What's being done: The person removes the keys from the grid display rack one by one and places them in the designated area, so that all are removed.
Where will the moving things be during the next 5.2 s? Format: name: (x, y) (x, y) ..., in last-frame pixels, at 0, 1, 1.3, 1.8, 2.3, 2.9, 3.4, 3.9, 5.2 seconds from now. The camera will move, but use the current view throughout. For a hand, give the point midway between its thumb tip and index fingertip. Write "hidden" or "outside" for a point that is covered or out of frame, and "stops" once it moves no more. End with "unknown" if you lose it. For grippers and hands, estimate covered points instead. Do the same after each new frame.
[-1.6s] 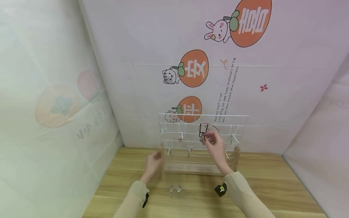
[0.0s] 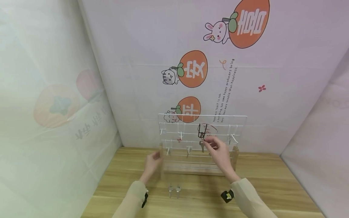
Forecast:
silver key: (202, 145) (203, 148) (203, 150) (198, 163) (194, 170) (192, 181) (190, 186) (187, 189) (185, 190)
right hand: (207, 142) (209, 145) (209, 148) (204, 160) (200, 167) (197, 178) (196, 182) (192, 185) (190, 185)

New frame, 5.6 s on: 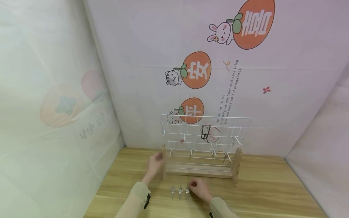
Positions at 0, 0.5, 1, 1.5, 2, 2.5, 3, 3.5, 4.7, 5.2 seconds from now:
right hand: (192, 187) (192, 189) (193, 188) (196, 183) (200, 180) (209, 170) (223, 161) (235, 152) (240, 141) (240, 141)

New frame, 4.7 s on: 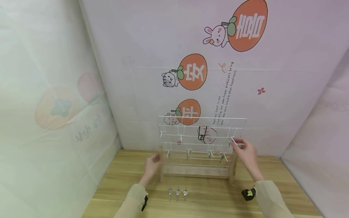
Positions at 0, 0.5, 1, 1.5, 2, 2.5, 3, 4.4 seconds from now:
silver key: (230, 143) (230, 143) (230, 144) (231, 145) (231, 148) (233, 150) (234, 152) (213, 172)
right hand: (236, 141) (236, 141) (236, 141) (237, 143) (238, 145) (239, 147) (240, 149) (219, 170)

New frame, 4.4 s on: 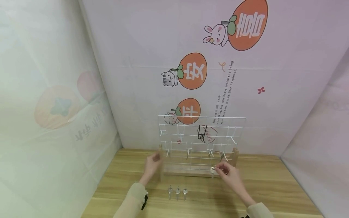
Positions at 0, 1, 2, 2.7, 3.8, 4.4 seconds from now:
silver key: (213, 171) (201, 189) (195, 193) stops
right hand: (219, 169) (206, 185) (200, 189) (197, 189) (197, 189) (196, 184)

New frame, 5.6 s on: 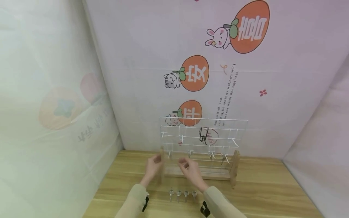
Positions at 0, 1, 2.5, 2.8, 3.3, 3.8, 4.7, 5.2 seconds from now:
silver key: (170, 156) (170, 156) (170, 159) (170, 161) (169, 162) (169, 164) (185, 178) (193, 186)
right hand: (182, 163) (176, 154) (174, 154) (173, 157) (173, 159) (173, 160) (190, 175) (198, 182)

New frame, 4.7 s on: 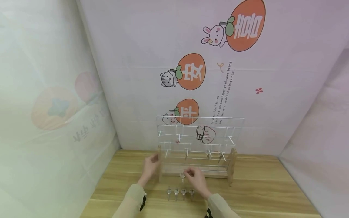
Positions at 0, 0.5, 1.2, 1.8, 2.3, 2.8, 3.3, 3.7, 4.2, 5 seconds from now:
silver key: (182, 177) (191, 185) (197, 191) (198, 193) stops
right hand: (187, 173) (196, 180) (202, 188) (204, 190) (205, 191) (205, 190) (205, 187) (202, 179) (197, 168) (192, 155)

